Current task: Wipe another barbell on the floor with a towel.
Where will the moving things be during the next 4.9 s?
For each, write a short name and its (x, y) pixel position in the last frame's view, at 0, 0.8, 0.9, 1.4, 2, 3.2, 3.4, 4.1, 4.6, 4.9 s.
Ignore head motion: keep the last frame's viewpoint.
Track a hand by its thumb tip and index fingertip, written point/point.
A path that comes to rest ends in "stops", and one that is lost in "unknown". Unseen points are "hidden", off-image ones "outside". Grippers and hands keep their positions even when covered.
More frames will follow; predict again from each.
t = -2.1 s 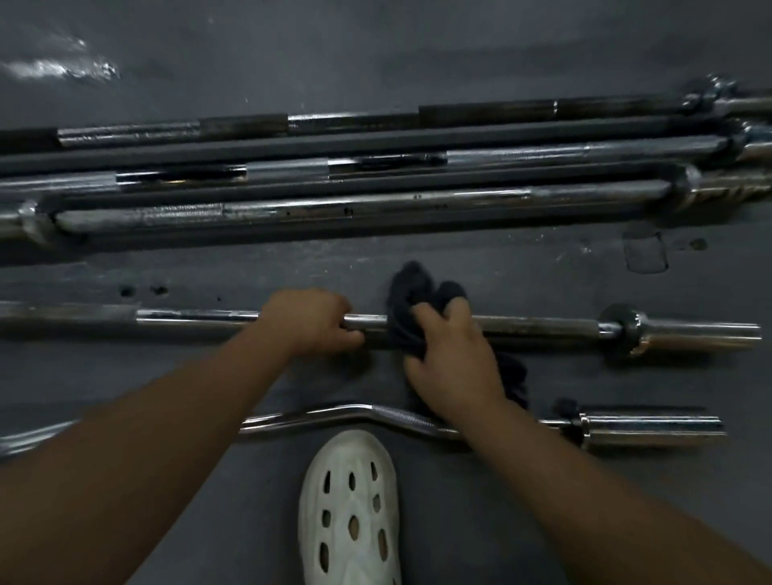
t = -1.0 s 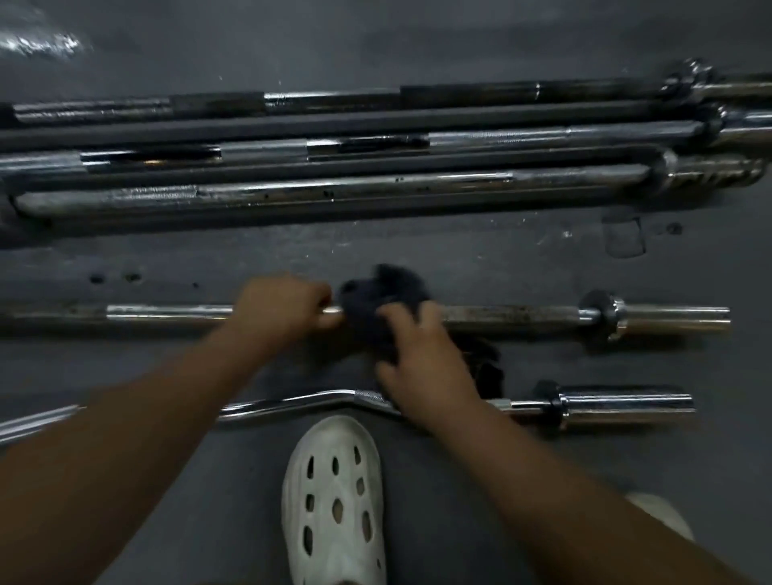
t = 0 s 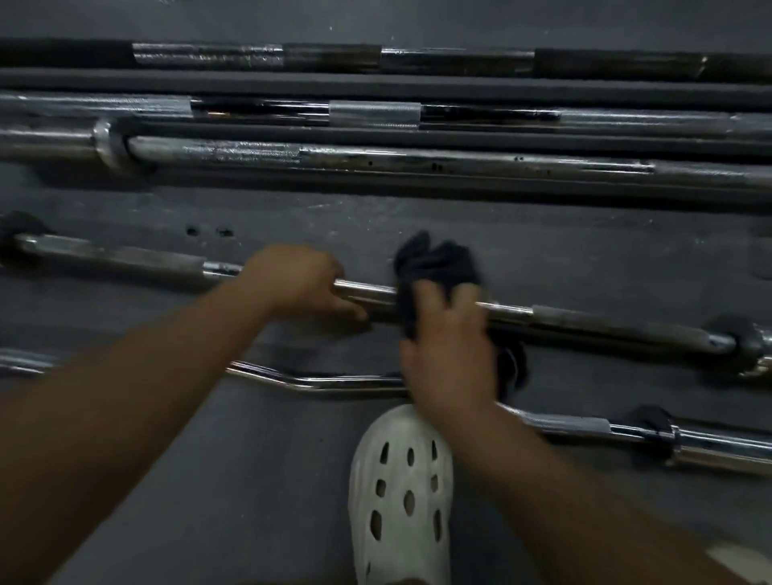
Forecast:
dark navy towel: (446, 289) (407, 279) (408, 280) (378, 289) (354, 284) (238, 267) (269, 253) (269, 276) (468, 297) (460, 310)
left hand: (355, 312)/(329, 296) (414, 373)/(400, 257) (411, 358)/(403, 237) (327, 316)/(327, 271) (339, 320)/(334, 248) (230, 285)/(208, 234) (307, 304)/(283, 259) (350, 258)/(356, 253) (399, 340)/(382, 268) (431, 352)/(434, 284)
right hand: (414, 340)/(416, 288) (390, 326)/(408, 253) (397, 329)/(399, 245) (505, 333)/(516, 313) (482, 339)/(496, 319) (405, 314)/(414, 299) (398, 316)/(405, 287) (342, 310)/(353, 228) (502, 340)/(506, 293) (466, 346)/(477, 283)

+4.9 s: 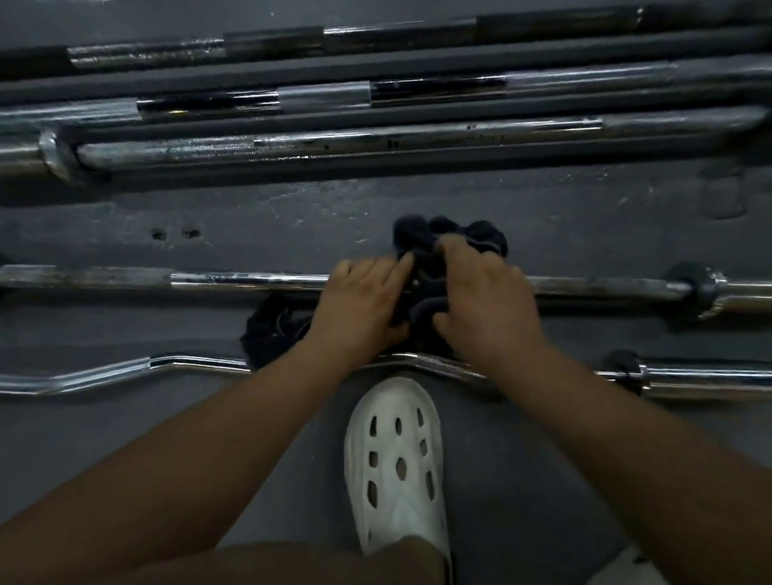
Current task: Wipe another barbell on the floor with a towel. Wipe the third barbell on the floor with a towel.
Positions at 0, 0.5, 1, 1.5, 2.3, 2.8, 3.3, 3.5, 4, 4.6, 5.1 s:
dark navy towel: (428, 280) (471, 305) (565, 301) hidden outside outside outside outside (736, 230) outside outside
short straight chrome barbell: (341, 283) (350, 286) (380, 305) (380, 305) (380, 305) (380, 305) (380, 305) (386, 290) (396, 324) (480, 301) (480, 301)
worn barbell with chipped, black-spotted sleeve: (410, 138) (410, 138) (410, 138) (410, 138) (410, 138) (410, 138) (410, 138) (410, 138) (410, 138) (406, 140) (406, 187)
left hand: (407, 325)/(403, 259) (416, 325)/(413, 244) (553, 272)/(618, 99) unknown
right hand: (438, 314)/(441, 252) (491, 340)/(510, 305) (627, 302)/(723, 152) unknown

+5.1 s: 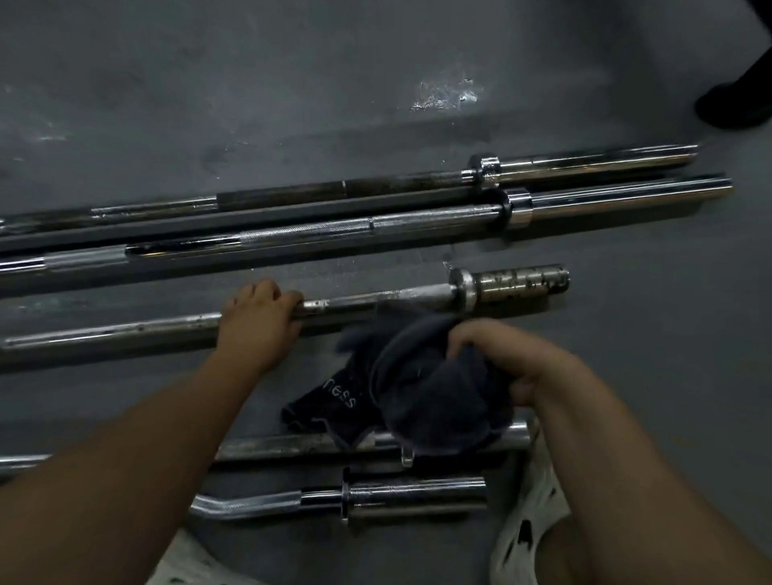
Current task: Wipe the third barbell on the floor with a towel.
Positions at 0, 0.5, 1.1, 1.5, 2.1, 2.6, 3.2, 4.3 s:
dark navy towel: (416, 384) (387, 313) (373, 299) (370, 318) (362, 349) (382, 313) (352, 324) (395, 307)
worn barbell with chipped, black-spotted sleeve: (157, 326) (170, 346) (168, 338) (158, 363) (153, 367) (156, 334) (151, 334) (145, 337)
left hand: (297, 326)/(295, 302) (316, 354)/(304, 326) (323, 347)/(301, 324) (325, 386)/(307, 323) (328, 387)/(314, 339) (318, 333)/(309, 295) (243, 354)/(271, 313) (263, 341)/(239, 330)
right hand: (449, 366)/(457, 368) (430, 357)/(443, 296) (406, 343)/(415, 290) (412, 346)/(438, 297) (378, 360)/(377, 325) (410, 327)/(415, 292) (369, 363)/(367, 310) (433, 319)/(431, 284)

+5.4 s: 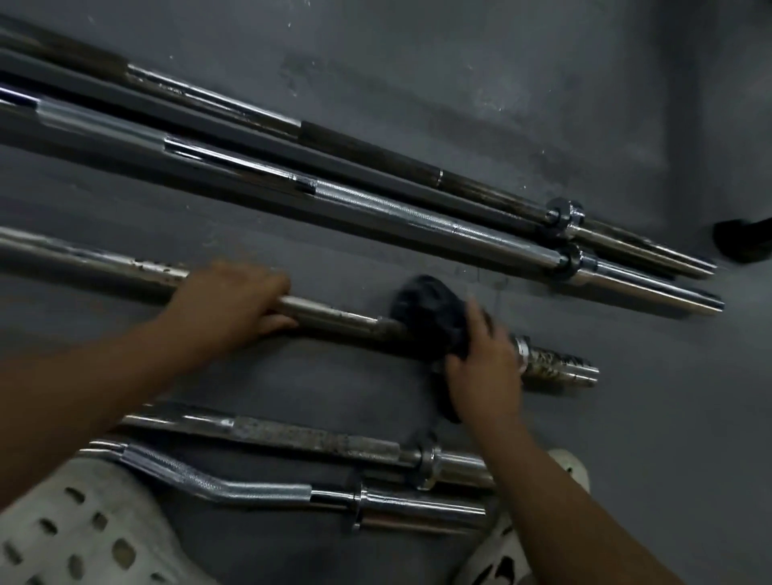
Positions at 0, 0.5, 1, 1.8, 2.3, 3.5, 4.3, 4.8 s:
dark navy towel: (434, 323) (460, 338) (396, 328) (458, 345) (408, 363) (429, 347) (374, 355) (418, 349)
left hand: (291, 327)/(270, 296) (295, 335)/(264, 311) (296, 314)/(268, 287) (298, 333)/(271, 301) (300, 334)/(262, 303) (317, 325)/(291, 304) (311, 334)/(283, 316) (316, 320)/(287, 292)
right hand: (452, 360)/(469, 304) (428, 364)/(453, 337) (407, 354)/(420, 320) (472, 364)/(492, 343) (414, 372)/(434, 354) (420, 360)/(448, 320) (373, 357)/(383, 327) (425, 357)/(431, 329)

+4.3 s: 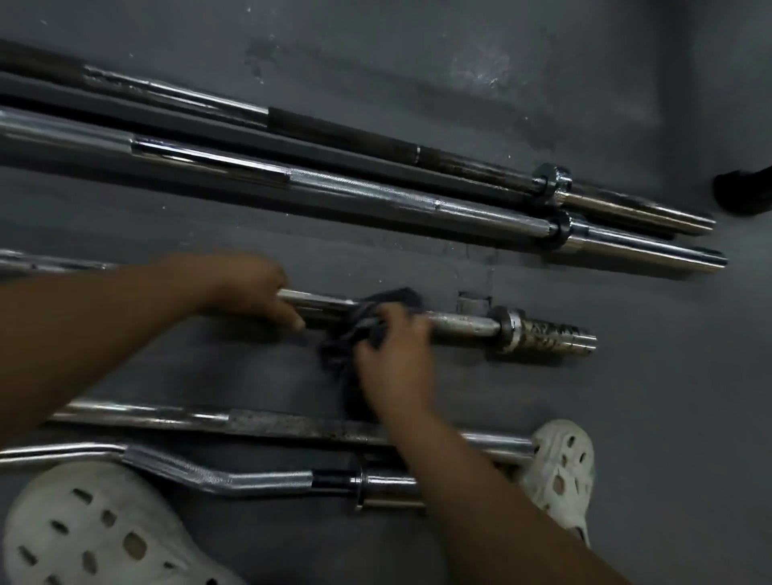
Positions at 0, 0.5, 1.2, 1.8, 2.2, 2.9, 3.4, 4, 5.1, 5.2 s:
dark navy towel: (364, 340) (409, 330) (350, 359) (447, 323) (410, 319) (437, 327) (370, 318) (442, 327) (397, 335) (396, 350)
left hand: (300, 325)/(271, 310) (302, 310)/(271, 285) (303, 307)/(270, 287) (294, 322)/(267, 302) (294, 317)/(263, 303) (286, 317)/(264, 291) (289, 314)/(288, 292) (314, 362)/(333, 280) (320, 355)/(332, 286) (318, 375)/(331, 300)
right hand: (363, 342)/(371, 312) (416, 337)/(420, 309) (376, 331)/(372, 337) (445, 313)/(446, 306) (409, 331)/(419, 296) (433, 338)/(446, 302) (370, 335)/(386, 286) (455, 338)/(474, 299) (396, 354)/(419, 308) (404, 370)/(417, 330)

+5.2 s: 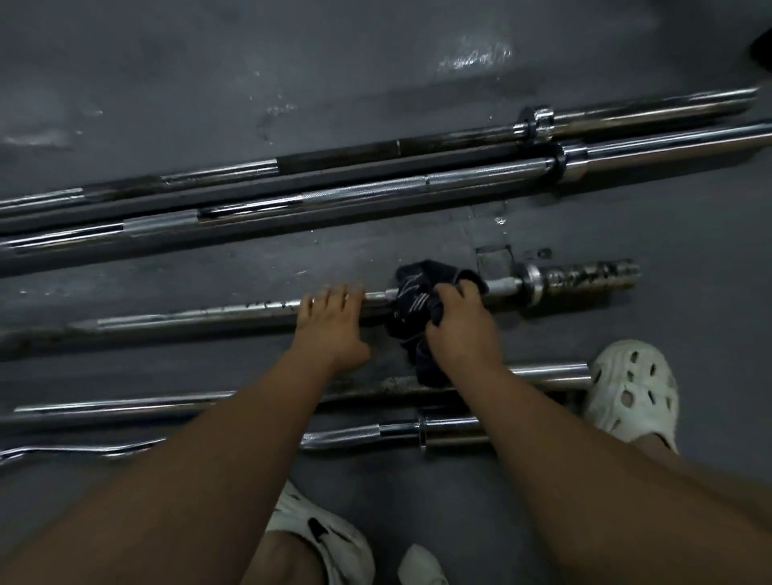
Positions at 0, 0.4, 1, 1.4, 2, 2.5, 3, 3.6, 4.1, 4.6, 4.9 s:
dark navy towel: (422, 308) (420, 357) (457, 415) (452, 327) (408, 280) (377, 245) (410, 274) (465, 288) (427, 309) (402, 298) (444, 281)
worn barbell with chipped, black-spotted sleeve: (235, 311) (236, 344) (235, 344) (235, 344) (238, 298) (241, 268) (239, 272) (248, 307) (256, 323) (245, 302) (239, 296)
left hand: (363, 343)/(358, 283) (379, 395)/(358, 312) (372, 435)/(336, 362) (334, 368)/(337, 330) (375, 306)/(367, 272) (366, 289)/(350, 260) (367, 304)/(362, 244) (376, 361)/(369, 282) (395, 358)/(368, 293) (385, 319)/(368, 263) (385, 321)/(374, 265)
right hand: (433, 322)/(437, 287) (436, 367)/(439, 336) (475, 420)/(481, 390) (465, 316)/(478, 286) (387, 278)/(402, 262) (376, 254)/(383, 228) (415, 277)/(415, 261) (467, 290)/(475, 266) (420, 319)/(422, 298) (399, 316)/(396, 281) (437, 298)/(449, 266)

